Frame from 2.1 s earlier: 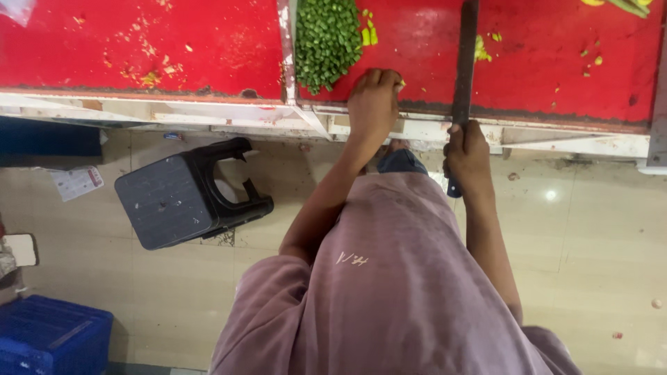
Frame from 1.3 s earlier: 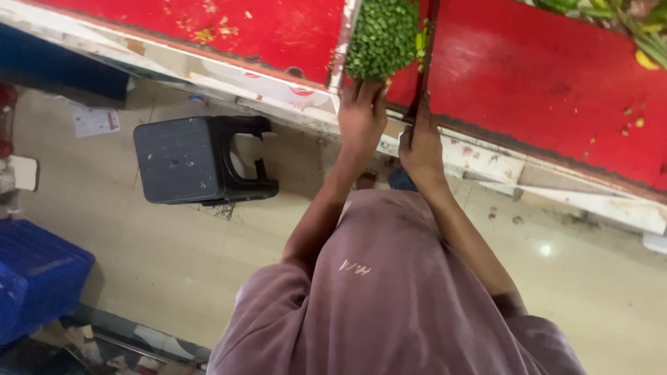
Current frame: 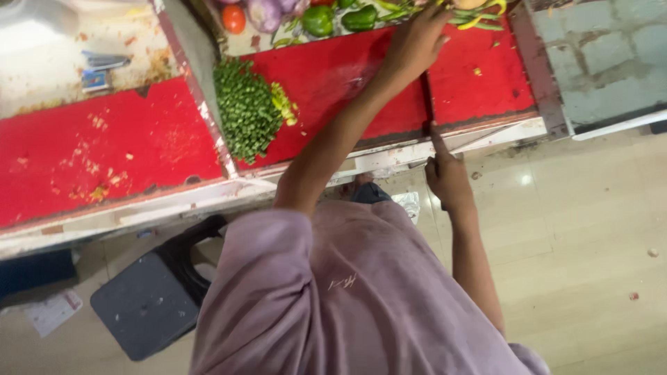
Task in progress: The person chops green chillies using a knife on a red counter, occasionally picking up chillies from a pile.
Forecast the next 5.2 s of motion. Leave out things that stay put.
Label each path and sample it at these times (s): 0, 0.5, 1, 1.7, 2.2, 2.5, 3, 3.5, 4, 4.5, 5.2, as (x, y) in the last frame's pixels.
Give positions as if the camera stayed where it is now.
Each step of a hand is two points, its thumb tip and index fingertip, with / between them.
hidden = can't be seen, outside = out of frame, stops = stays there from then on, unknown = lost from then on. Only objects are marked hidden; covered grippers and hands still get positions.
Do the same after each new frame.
long kitchen knife: (431, 120) (434, 124) (431, 125) (413, 131) (353, 132) (358, 138) (345, 123) (332, 126) (338, 128) (326, 116) (326, 125)
green chilli: hidden hidden hidden (342, 99) (336, 109) (336, 110) (332, 112) (328, 112) (325, 112) (321, 111) (318, 113)
left hand: (447, 37)/(450, 14) (475, 22)/(476, 15) outside (338, 120)/(336, 100) (330, 114)/(333, 111) (331, 112)/(331, 109) (330, 112)/(330, 110) (323, 117)/(325, 108) (317, 123)/(321, 115) (314, 120)/(316, 115) (309, 123)/(310, 118)
right hand: (433, 164)/(435, 125) (428, 164)/(437, 124) (424, 163)/(430, 123) (414, 161)/(413, 145) (366, 169)/(360, 131) (375, 178)/(365, 137) (366, 162)/(353, 119) (345, 157)/(336, 118) (357, 173)/(346, 129) (341, 139)/(324, 105) (347, 165)/(332, 125)

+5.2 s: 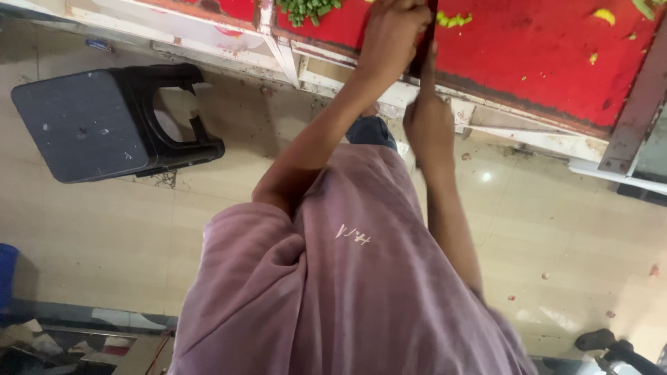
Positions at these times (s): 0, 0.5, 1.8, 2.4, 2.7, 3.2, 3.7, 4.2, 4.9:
long kitchen knife: (430, 50) (431, 40) (467, 55) (518, 91) (535, 133) (518, 118) (364, 37) (411, 72) (429, 84)
green chilli: hidden hidden hidden hidden hidden (424, 65) (299, 57) (382, 46) (413, 33)
bunch of chopped chilli pieces: (452, 20) (452, 20) (452, 20) (452, 20) (452, 20) (452, 20) outside outside hidden
left hand: (412, 36)/(420, 31) (411, 28)/(419, 24) (400, 77)/(411, 61) outside outside (426, 69)/(427, 57) (301, 61)/(296, 50) (377, 53)/(380, 38) (428, 34)/(430, 28)
right hand: (421, 108)/(440, 55) (424, 74)/(441, 23) (458, 93)/(478, 42) (494, 129)/(534, 79) (511, 163)/(552, 125) (484, 152)/(529, 114) (353, 97)/(372, 35) (404, 117)/(425, 63) (411, 133)/(441, 80)

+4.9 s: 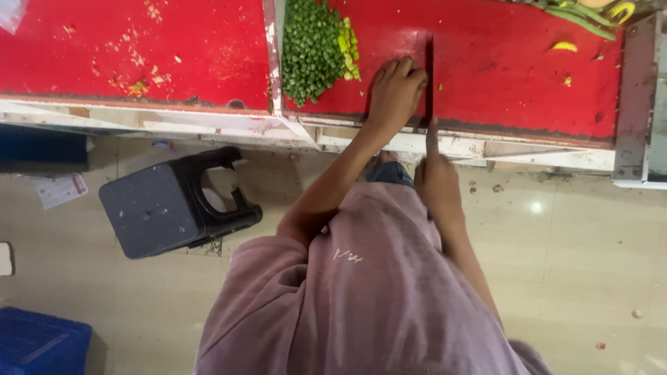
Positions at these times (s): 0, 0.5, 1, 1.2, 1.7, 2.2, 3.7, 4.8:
long kitchen knife: (430, 123) (426, 90) (426, 86) (427, 133) (421, 122) (416, 111) (414, 80) (410, 83)
green chilli: (407, 87) (423, 78) (420, 78) (418, 78) (413, 78) (408, 74) (404, 74) hidden
left hand: (421, 85)/(421, 80) (413, 86)/(419, 78) (408, 84)/(415, 77) (406, 82)/(415, 75) (404, 80)/(407, 77) (401, 83)/(407, 80) (399, 77)/(399, 74) (398, 76)/(400, 68)
right hand: (425, 165)/(440, 117) (424, 136)/(434, 87) (421, 122)/(435, 78) (425, 171)/(437, 127) (416, 169)/(428, 123) (414, 151)/(427, 107) (416, 115)/(421, 66) (407, 125)/(417, 77)

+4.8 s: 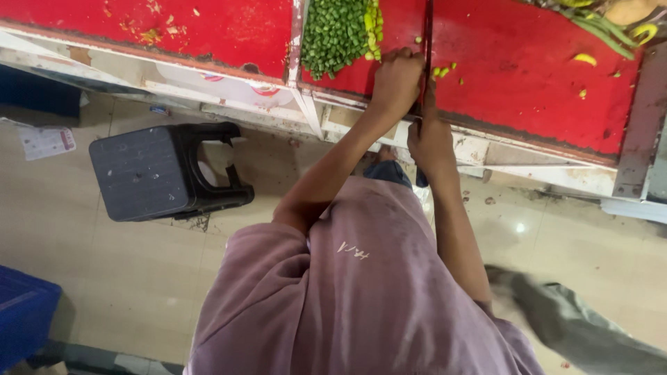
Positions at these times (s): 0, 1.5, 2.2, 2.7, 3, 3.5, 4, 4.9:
long kitchen knife: (426, 83) (515, 149) (551, 157) (596, 188) (505, 145) (536, 174) (444, 122) (439, 115)
curved yellow chilli: (586, 58) (586, 58) (586, 58) (627, 79) (479, 90) (439, 88) (432, 88) (432, 87)
left hand: (414, 75)/(417, 67) (463, 67)/(466, 50) (467, 45)/(479, 28) (627, 69)/(628, 66) (465, 90)/(482, 86) (436, 88)/(437, 85) (427, 88)/(433, 84) (428, 84)/(432, 82)
right hand: (417, 125)/(434, 78) (495, 186)/(528, 147) (531, 197)/(554, 152) (550, 220)/(594, 194) (485, 181)/(502, 169) (515, 194)/(523, 186) (436, 158)/(452, 119) (430, 152)/(449, 111)

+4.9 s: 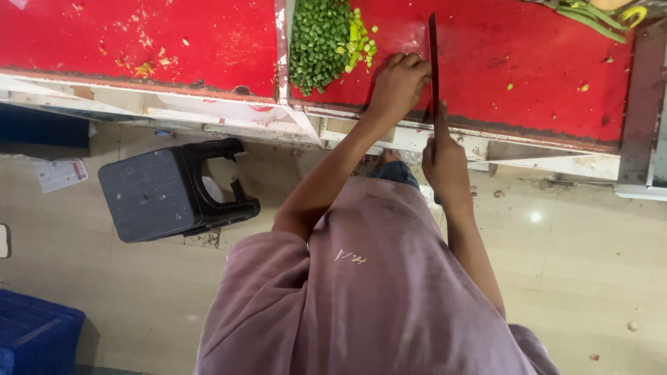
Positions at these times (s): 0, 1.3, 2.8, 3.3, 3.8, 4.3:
long kitchen knife: (437, 106) (434, 88) (427, 114) (422, 103) (431, 91) (510, 106)
left hand: (423, 77)/(427, 74) (422, 73)/(428, 69) (410, 73)/(416, 69) (412, 73)/(415, 68) (416, 103)/(411, 95) (477, 42)/(481, 19)
right hand: (432, 144)/(446, 101) (430, 119)/(447, 76) (418, 156)/(438, 111) (413, 145)/(434, 100) (426, 119)/(442, 79) (501, 144)/(524, 101)

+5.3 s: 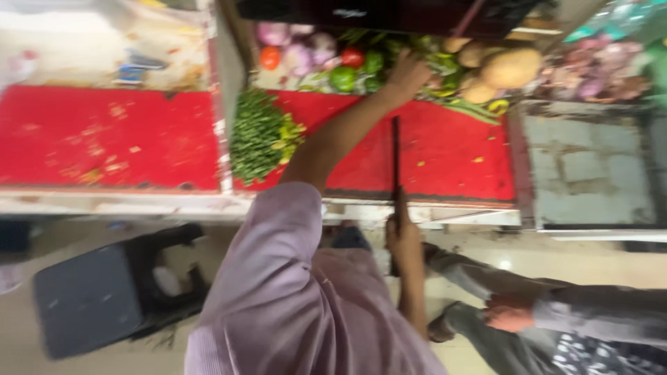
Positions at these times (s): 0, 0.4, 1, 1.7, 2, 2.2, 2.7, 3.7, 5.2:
long kitchen knife: (396, 195) (394, 204) (357, 204) (334, 205) (328, 187) (325, 197) (326, 199) (322, 193) (311, 173)
left hand: (438, 80)/(432, 77) (421, 84)/(433, 67) (315, 171)/(315, 160) (317, 163)/(316, 159) (316, 164)/(316, 160) (314, 166)/(315, 163) (313, 167)/(313, 166) (310, 168)/(308, 166) (301, 169)/(308, 166)
right hand: (393, 222)/(405, 190) (392, 230)/(404, 197) (359, 238)/(365, 203) (339, 242)/(340, 201) (332, 221)/(334, 184) (329, 235)/(331, 196) (330, 237)/(332, 198) (327, 230)/(328, 191) (318, 201)/(314, 166)

